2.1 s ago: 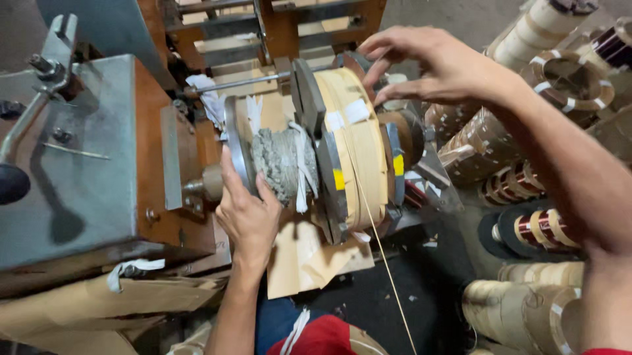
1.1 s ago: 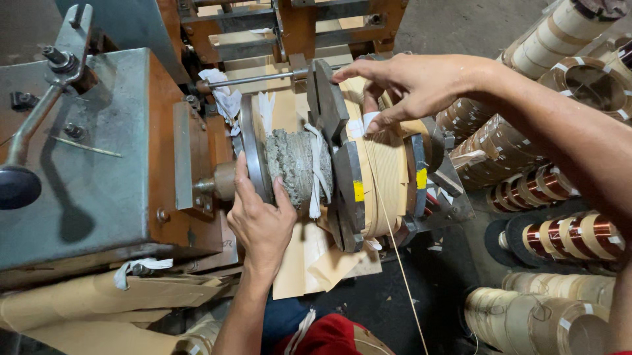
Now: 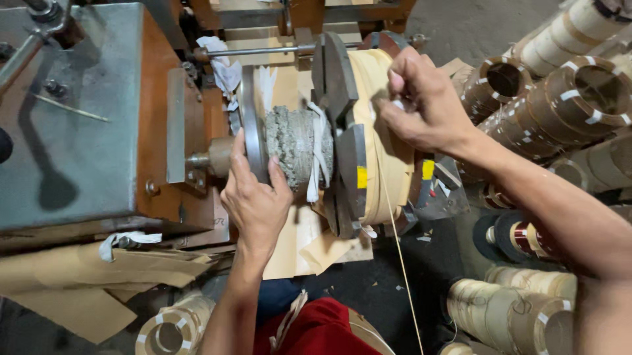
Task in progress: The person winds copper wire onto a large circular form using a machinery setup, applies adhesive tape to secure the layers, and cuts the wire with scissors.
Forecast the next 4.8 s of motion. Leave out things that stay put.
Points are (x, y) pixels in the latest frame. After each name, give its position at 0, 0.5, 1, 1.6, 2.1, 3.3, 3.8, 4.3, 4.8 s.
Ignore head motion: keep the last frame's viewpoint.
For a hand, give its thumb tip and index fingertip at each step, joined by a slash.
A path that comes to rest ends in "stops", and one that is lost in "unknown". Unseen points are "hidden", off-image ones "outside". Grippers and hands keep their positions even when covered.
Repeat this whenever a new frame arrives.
circular winding form with steel handwheel: (377, 143) (397, 164) (388, 170) (397, 173) (388, 151) (422, 131) (406, 148) (407, 165) (387, 150)
paper-covered copper wire: (403, 266) (403, 266) (403, 266) (413, 294) (390, 283) (390, 283) (390, 283) (386, 296) (386, 261)
left hand: (273, 159)/(238, 129) (268, 163)/(245, 135) (265, 168)/(247, 145) (278, 171)/(251, 148) (278, 191)/(259, 167) (304, 161)/(275, 140) (282, 163)/(262, 145) (289, 192)/(265, 174) (262, 130)/(238, 108)
right hand: (384, 103)/(403, 91) (387, 122)/(400, 112) unknown

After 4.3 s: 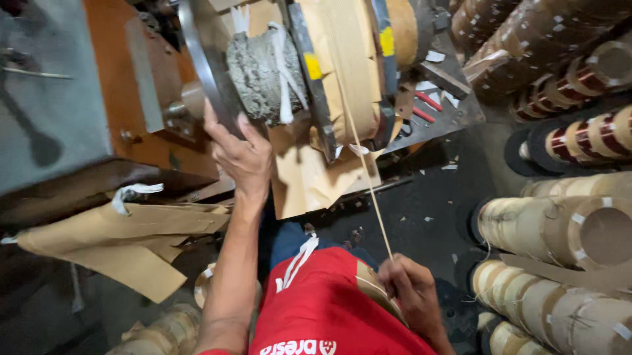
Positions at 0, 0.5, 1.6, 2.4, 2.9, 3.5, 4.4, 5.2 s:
circular winding form with steel handwheel: (344, 64) (338, 60) (305, 51) (328, 78) (323, 73) (323, 73) (335, 78) (342, 90)
paper-covered copper wire: (380, 222) (373, 187) (355, 197) (371, 210) (376, 227) (376, 227) (373, 228) (364, 209)
left hand: (240, 115)/(207, 96) (212, 61)/(180, 39) (329, 129)/(321, 127) (308, 132)/(308, 117) (306, 126)/(311, 115) (304, 123)/(297, 121) (326, 111)/(309, 124) (329, 101)/(331, 98)
right hand: (395, 267)/(392, 287) (379, 228)/(374, 208) (364, 234)/(359, 215) (391, 219)/(373, 201) (327, 126)/(356, 105) (337, 118)/(365, 109) (383, 268)/(380, 244) (373, 245)/(370, 223)

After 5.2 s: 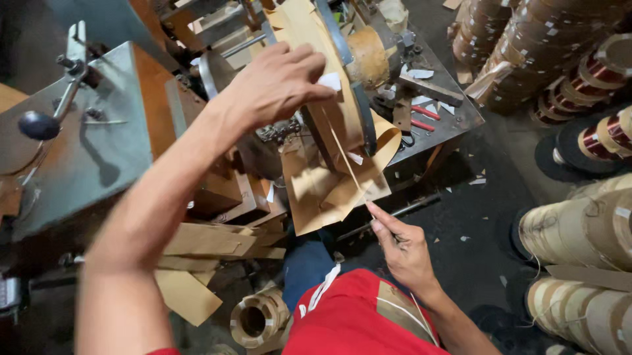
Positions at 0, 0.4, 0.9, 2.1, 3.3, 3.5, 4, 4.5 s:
circular winding form with steel handwheel: (321, 79) (325, 77) (331, 75) (332, 71) (320, 77) (306, 76) (317, 78) (305, 70)
paper-covered copper wire: (359, 189) (364, 186) (369, 187) (374, 193) (352, 173) (340, 161) (367, 199) (367, 199)
left hand: (315, 92)/(317, 90) (305, 91)/(297, 87) (308, 92)/(315, 86) (310, 87)/(318, 75) (276, 81)/(296, 66) (246, 75)/(262, 51) (238, 116)/(207, 87) (234, 117)/(206, 88)
right hand: (373, 226)/(368, 205) (377, 220)/(373, 201) (384, 218)/(379, 198) (390, 224)/(380, 201) (367, 210)/(362, 182) (354, 197)/(348, 170) (374, 95)/(372, 50) (326, 43)/(293, 2)

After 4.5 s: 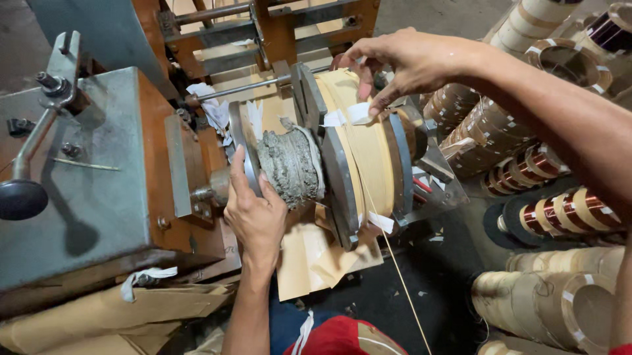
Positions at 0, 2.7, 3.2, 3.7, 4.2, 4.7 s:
circular winding form with steel handwheel: (357, 148) (368, 140) (350, 132) (348, 157) (360, 148) (371, 152)
paper-covered copper wire: (401, 276) (401, 276) (400, 284) (415, 275) stops
left hand: (260, 178)/(236, 146) (268, 170)/(247, 140) (273, 186)/(253, 163) (282, 181)/(254, 153) (297, 167)/(283, 147) (288, 159)/(280, 145)
right hand: (373, 114)/(339, 65) (413, 163)/(423, 145) (423, 310)/(411, 280) (418, 153)/(426, 140) (436, 80)/(439, 75) (488, 217)/(486, 210)

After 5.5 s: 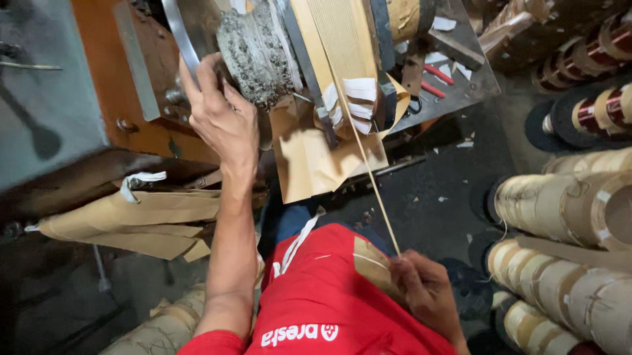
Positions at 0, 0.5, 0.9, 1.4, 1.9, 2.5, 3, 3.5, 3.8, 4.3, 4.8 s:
circular winding form with steel handwheel: (341, 54) (319, 43) (318, 40) (321, 30) (321, 30) (386, 61) (307, 66) (345, 58) (320, 33) (313, 58) (373, 25)
paper-covered copper wire: (387, 222) (359, 180) (339, 147) (295, 158) (295, 158) (295, 158) (295, 158) (295, 158) (295, 158) (381, 200) (417, 160)
left hand: (219, 84)/(215, 55) (199, 65)/(194, 33) (189, 39)/(190, 12) (265, 193)/(254, 184) (239, 213)/(238, 213) (225, 195)/(216, 198) (280, 248)/(275, 246) (355, 200)/(356, 195) (333, 193)/(339, 192) (324, 100)/(300, 66) (378, 165)/(383, 151)
right hand: (399, 259)/(394, 276) (371, 214)/(366, 192) (360, 190)/(354, 170) (377, 146)/(367, 123) (316, 56)/(307, 45) (403, 54)/(405, 49) (426, 217)/(425, 214) (360, 100)/(359, 73) (330, 70)/(338, 60) (386, 226)/(392, 235) (419, 164)/(409, 158)

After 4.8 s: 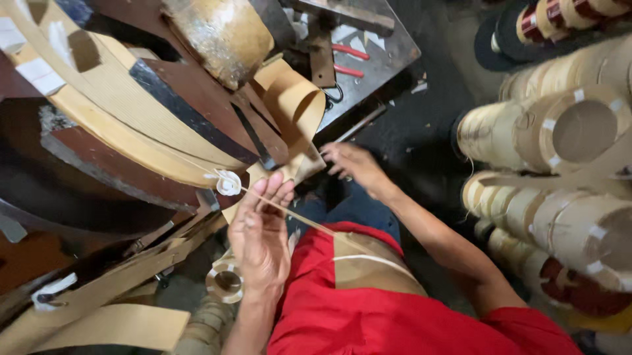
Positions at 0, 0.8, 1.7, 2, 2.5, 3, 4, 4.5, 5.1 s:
paper-covered copper wire: (281, 209) (292, 182) (291, 179) (297, 183) (290, 192) (311, 192) (309, 205) (305, 192) (279, 193)
red-handled cutting pliers: (346, 60) (346, 60) (332, 54) (356, 46) (410, 123) (369, 177) (355, 147) (354, 49) (367, 43)
left hand: (250, 217)/(262, 187) (302, 198)/(311, 195) (313, 192)/(324, 194) (319, 195)/(326, 198) (312, 200)/(323, 203) (331, 206)/(334, 199) (353, 219)/(360, 219) (363, 172)/(364, 174) (274, 180)/(275, 180)
right hand: (338, 154)/(329, 147) (341, 78)/(353, 67) (350, 72)/(342, 40) (369, 64)/(374, 44) (411, 142)/(404, 139) (394, 185)/(330, 172) (363, 150)/(350, 140) (361, 93)/(361, 62) (422, 145)/(415, 139)

